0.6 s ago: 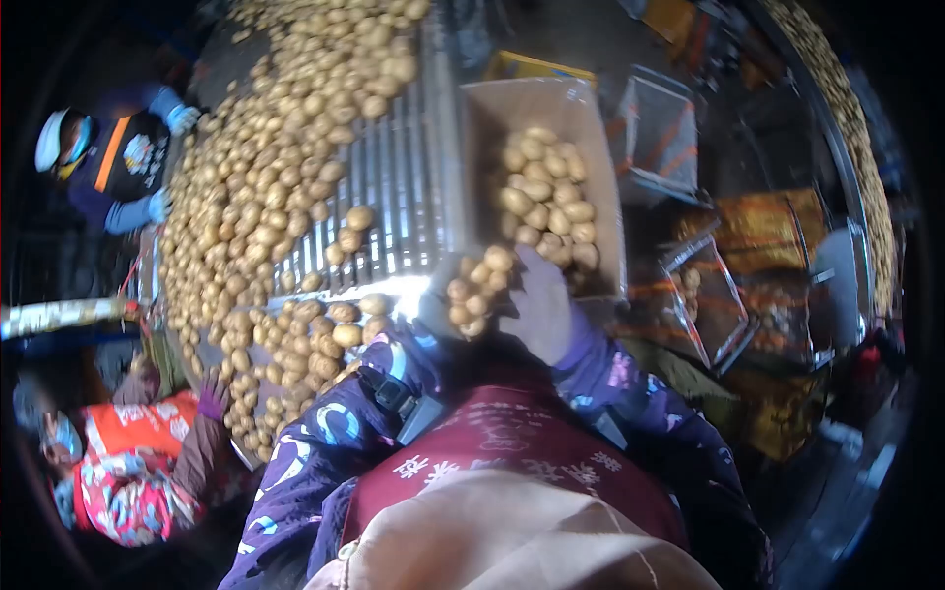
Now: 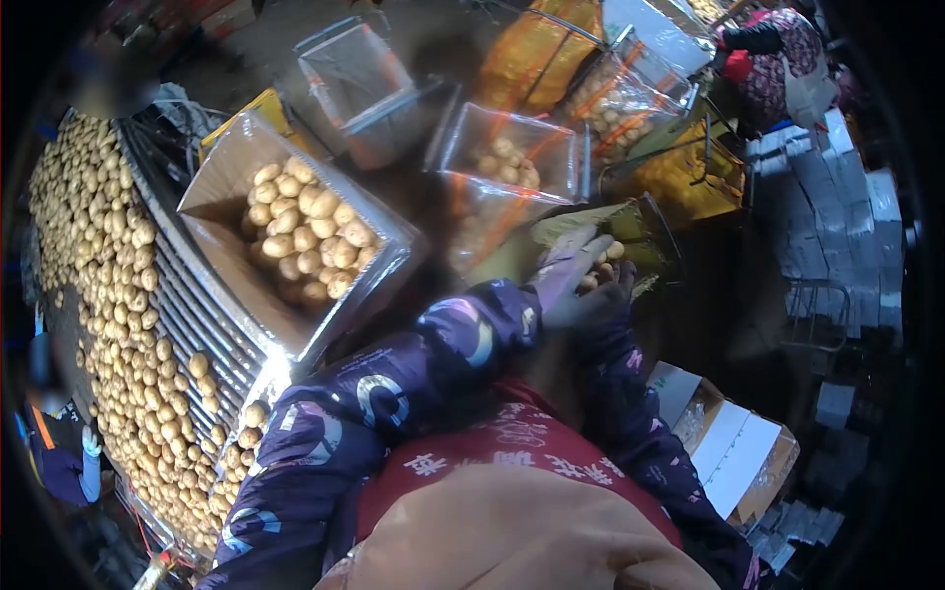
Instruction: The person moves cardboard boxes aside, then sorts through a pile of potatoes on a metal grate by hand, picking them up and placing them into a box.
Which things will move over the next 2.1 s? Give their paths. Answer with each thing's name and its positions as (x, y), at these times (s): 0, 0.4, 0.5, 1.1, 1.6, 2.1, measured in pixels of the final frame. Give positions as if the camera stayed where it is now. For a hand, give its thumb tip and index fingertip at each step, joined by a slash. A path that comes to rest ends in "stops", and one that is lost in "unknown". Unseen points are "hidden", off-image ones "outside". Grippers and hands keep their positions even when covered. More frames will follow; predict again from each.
large round potato: (198, 364) (198, 364) (198, 364) (198, 364) (153, 398) hidden
left hand: (597, 282)/(594, 237) (285, 299)/(278, 277) (220, 356)/(199, 343) (286, 493)/(259, 487) (292, 503)/(273, 506) (237, 494)/(223, 493)
right hand: (595, 261)/(575, 248) (605, 261)/(594, 255) (541, 220)/(525, 214) (207, 369)/(187, 360) (157, 423)/(145, 404) (243, 455)/(226, 465)

